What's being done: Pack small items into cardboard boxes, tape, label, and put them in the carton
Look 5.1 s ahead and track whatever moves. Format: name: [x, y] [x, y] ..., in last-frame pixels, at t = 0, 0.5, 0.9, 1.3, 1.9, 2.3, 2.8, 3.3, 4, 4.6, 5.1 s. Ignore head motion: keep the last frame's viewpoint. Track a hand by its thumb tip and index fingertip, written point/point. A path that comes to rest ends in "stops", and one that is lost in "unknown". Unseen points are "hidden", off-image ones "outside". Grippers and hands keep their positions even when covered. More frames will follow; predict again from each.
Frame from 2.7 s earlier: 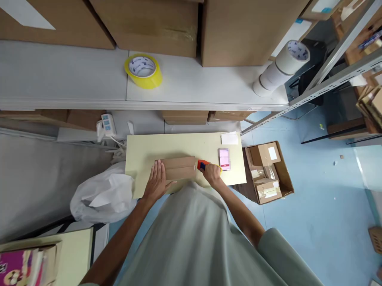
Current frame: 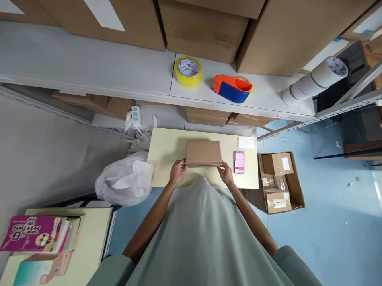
orange and blue tape dispenser: [233, 87] [233, 87] [233, 87] [233, 87] [232, 87] [229, 103] [237, 188] [241, 212] [254, 200] [252, 192] [255, 181]
left hand: [186, 167]/[187, 160] [189, 165]/[189, 165] [194, 163]/[191, 163] [196, 162]/[191, 161] [203, 146]/[196, 142] [213, 160]/[207, 151] [222, 208]/[220, 197] [229, 240]/[229, 232] [248, 215]/[246, 209] [242, 194]/[239, 194] [224, 186]/[221, 186]

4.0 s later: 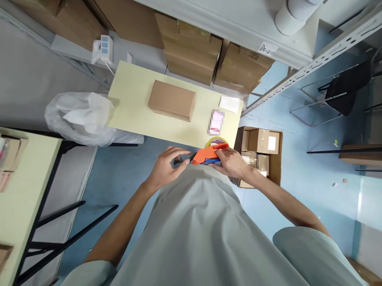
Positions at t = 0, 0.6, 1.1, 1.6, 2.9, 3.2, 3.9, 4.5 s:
small brown cardboard box: [172, 101] [172, 101] [172, 101] [172, 101] [172, 101] [171, 95] [186, 102] [185, 105]
orange and blue tape dispenser: [210, 153] [217, 152] [224, 143] [221, 132] [214, 130] [214, 131] [202, 137] [203, 143]
left hand: [191, 159]/[192, 154] [201, 149]/[200, 150] [184, 138]/[183, 139] [182, 123]/[182, 123] [177, 113]/[179, 118] [185, 101]/[186, 108] [196, 109]/[181, 107] [193, 108]/[178, 102]
right hand: [208, 165]/[212, 155] [216, 159]/[221, 147] [220, 149]/[228, 139] [217, 135]/[226, 130] [207, 133]/[215, 132] [207, 134]/[214, 133] [198, 140]/[201, 139] [200, 148]/[203, 144]

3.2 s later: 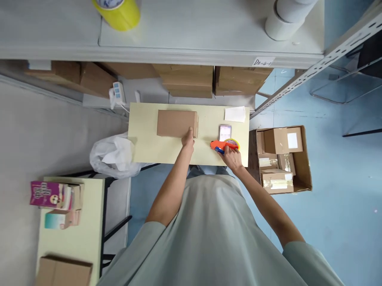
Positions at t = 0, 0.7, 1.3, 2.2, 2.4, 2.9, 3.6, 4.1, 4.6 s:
small brown cardboard box: [177, 124] [192, 126] [191, 128] [192, 131] [189, 135] [181, 140] [180, 143] stops
orange and blue tape dispenser: [224, 146] [214, 154] [216, 160] [221, 136] [210, 143] [195, 156] [209, 149] [219, 153] [212, 138]
left hand: [191, 125]/[194, 130] [203, 130]/[189, 130] [200, 128]/[186, 126] [198, 141]/[185, 127] [198, 145]/[179, 126] [195, 138]/[178, 125] [194, 153]/[188, 132] [191, 157]/[193, 144] [191, 157]/[193, 144]
right hand: [219, 152]/[225, 148] [211, 159]/[213, 157] [214, 166]/[217, 161] [223, 141]/[219, 139] [214, 145]/[211, 145] [197, 160]/[192, 158] [212, 152]/[207, 152] [223, 156]/[219, 154] [212, 142]/[207, 142]

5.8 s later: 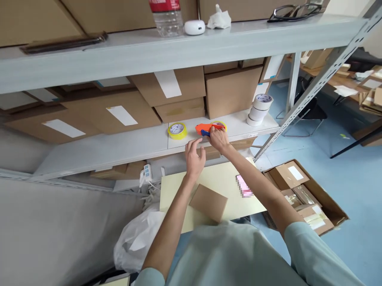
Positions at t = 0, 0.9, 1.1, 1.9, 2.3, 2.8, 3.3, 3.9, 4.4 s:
small brown cardboard box: [209, 203] [212, 199] [216, 192] [216, 192] [216, 187] stops
left hand: [201, 147]/[203, 140] [202, 181]/[202, 185] [202, 184]/[202, 187] [208, 192]/[206, 200] [206, 194]/[205, 193] [198, 202]/[198, 196] [237, 172]/[234, 165] [238, 170]/[235, 163] [241, 166]/[237, 163]
right hand: [206, 135]/[211, 132] [236, 193]/[231, 197] [239, 191]/[234, 192] [228, 189]/[232, 193] [229, 189]/[232, 196] [240, 193]/[236, 189] [254, 166]/[255, 166] [252, 165]/[251, 166] [252, 163]/[251, 165]

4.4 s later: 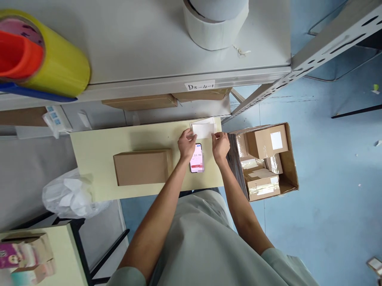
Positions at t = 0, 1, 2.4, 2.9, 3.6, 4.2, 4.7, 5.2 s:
white adhesive label: [204, 130] [202, 134] [237, 149] [209, 182] [83, 236] [2, 265] outside outside
white label backing paper: hidden hidden hidden hidden hidden hidden outside [52, 203]
left hand: [196, 135]/[192, 129] [197, 126]/[196, 131] [214, 139]/[213, 129] [195, 193]/[192, 195] [68, 258]/[80, 255] outside outside [29, 213]/[30, 212]
right hand: [214, 133]/[214, 135] [197, 138]/[200, 130] [252, 150]/[243, 155] [232, 176]/[229, 182] [110, 224]/[138, 221] [34, 240]/[67, 229] outside outside/[25, 257]

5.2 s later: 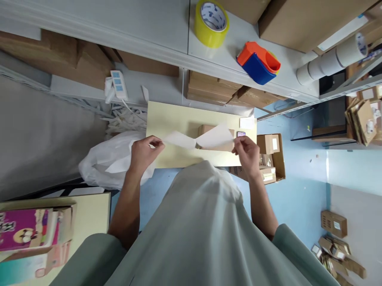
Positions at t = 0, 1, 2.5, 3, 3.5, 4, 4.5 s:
white adhesive label: [215, 137] [235, 139] [241, 142] [236, 144] [226, 142] [218, 139] [218, 139]
left hand: [161, 144]/[162, 144] [192, 126]/[185, 122] [237, 142]/[229, 144] [230, 144]/[223, 146] [220, 139]/[212, 142] [209, 137]/[208, 139] [209, 137]/[208, 139]
right hand: [234, 139]/[234, 144] [241, 138]/[238, 143] [254, 143]/[250, 146] [249, 144]/[247, 148] [237, 140]/[236, 147] [228, 139]/[227, 142] [228, 139]/[226, 142]

